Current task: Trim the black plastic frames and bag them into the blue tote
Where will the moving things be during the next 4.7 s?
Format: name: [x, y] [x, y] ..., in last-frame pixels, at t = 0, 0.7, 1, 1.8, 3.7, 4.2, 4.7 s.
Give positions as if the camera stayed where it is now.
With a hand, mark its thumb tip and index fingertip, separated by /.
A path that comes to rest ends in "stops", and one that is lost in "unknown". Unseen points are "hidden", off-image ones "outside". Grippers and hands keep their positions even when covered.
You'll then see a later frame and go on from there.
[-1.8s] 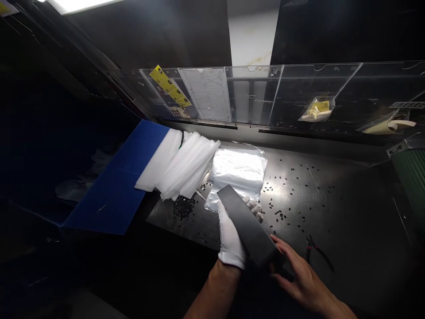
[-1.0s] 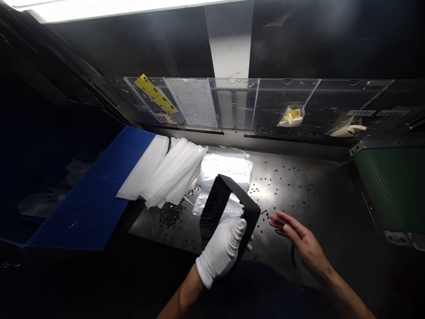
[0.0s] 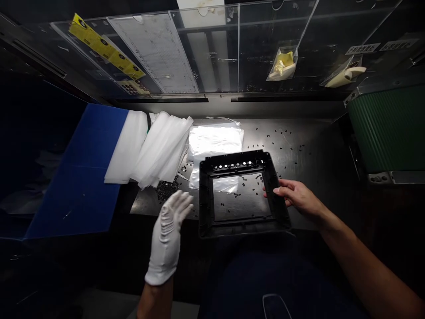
black plastic frame: [242, 195] [229, 177] [237, 180] [247, 168] [239, 180] [240, 176] [244, 174]
red and black cutting pliers: [282, 199] [282, 199] hidden hidden [238, 205] [240, 201] [242, 197]
left hand: [164, 205]/[181, 190] [208, 202]/[219, 193] [209, 193]/[219, 188] [205, 182]/[226, 179] [225, 224]/[221, 198] [233, 217]/[222, 193] [240, 213]/[227, 191]
right hand: [272, 189]/[265, 186] [263, 192]/[257, 187] [296, 183]/[278, 183] [284, 169]/[275, 171] [260, 224]/[243, 200] unknown

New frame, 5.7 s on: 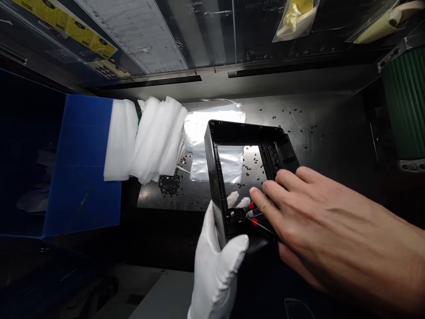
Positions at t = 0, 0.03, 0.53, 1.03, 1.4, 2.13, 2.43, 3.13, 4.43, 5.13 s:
black plastic frame: [251, 177] [251, 177] [253, 181] [254, 184] [252, 184] [253, 191] [256, 196] [285, 205] [244, 178] [244, 184]
red and black cutting pliers: [253, 214] [253, 215] [254, 215] [255, 220] [254, 219] [300, 181] [318, 166] [330, 123] [248, 203] [250, 212]
left hand: [244, 229]/[233, 194] [244, 230]/[234, 195] [247, 233]/[235, 196] [246, 234]/[235, 200] [243, 234]/[231, 200] [231, 244]/[221, 201] [228, 241]/[223, 203] [165, 191]/[231, 189] [249, 216]/[235, 199] [257, 223]/[239, 209]
right hand: [273, 237]/[260, 203] [273, 238]/[261, 204] [277, 229]/[274, 217] [282, 235]/[276, 223] [283, 230]/[276, 228] unknown

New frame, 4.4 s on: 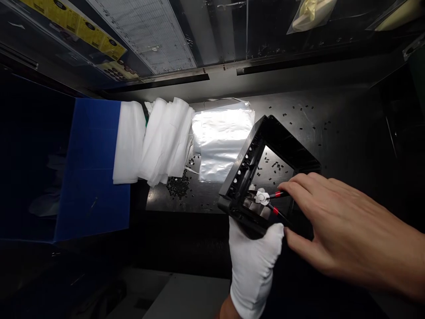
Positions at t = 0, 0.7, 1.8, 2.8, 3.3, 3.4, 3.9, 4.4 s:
black plastic frame: [269, 175] [269, 183] [268, 186] [268, 188] [271, 190] [272, 190] [230, 195] hidden
red and black cutting pliers: [276, 203] [280, 213] [278, 217] [286, 216] [280, 224] [280, 224] [317, 164] [300, 175]
left hand: [279, 218]/[259, 199] [290, 226]/[264, 211] [290, 227]/[268, 208] [281, 234]/[256, 207] [291, 236]/[257, 206] [290, 236]/[258, 205] [243, 222]/[226, 206] unknown
right hand: [288, 223]/[292, 212] [295, 237]/[296, 221] [297, 241]/[296, 231] [306, 238]/[311, 232] [298, 246]/[298, 235] [296, 243]/[298, 237] [313, 177]/[317, 170] [294, 180]/[304, 171]

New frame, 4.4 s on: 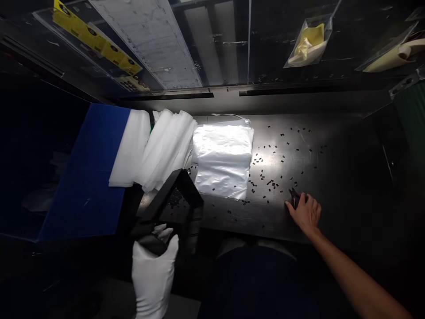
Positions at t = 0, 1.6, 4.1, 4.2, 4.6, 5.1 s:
black plastic frame: hidden [154, 233] [166, 231] [169, 232] [158, 231] [152, 240]
clear plastic bag: hidden [220, 152] hidden hidden hidden [203, 155]
right hand: [288, 201]/[299, 194] [229, 184]/[240, 185] unknown

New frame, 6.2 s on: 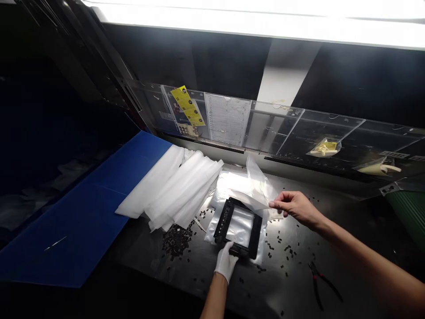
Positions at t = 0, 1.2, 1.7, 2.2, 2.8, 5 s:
black plastic frame: [238, 228] [242, 227] [242, 227] [244, 236] [247, 249] [230, 251]
clear plastic bag: [256, 188] [221, 220] [195, 223] [172, 191] [189, 196] hidden
left hand: [231, 235]/[235, 236] [227, 234]/[228, 236] [173, 229]/[184, 219] [189, 215]/[201, 196] [197, 213]/[196, 209] unknown
right hand: [269, 204]/[276, 207] [245, 219]/[251, 210] [225, 209]/[226, 215] unknown

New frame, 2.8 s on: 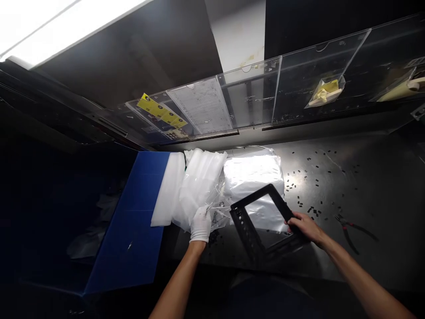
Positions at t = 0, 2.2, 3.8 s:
black plastic frame: [268, 223] [251, 232] [253, 247]
clear plastic bag: [199, 197] hidden [250, 220]
right hand: [286, 221]/[284, 223] [276, 238]/[277, 244] [289, 245]/[285, 245]

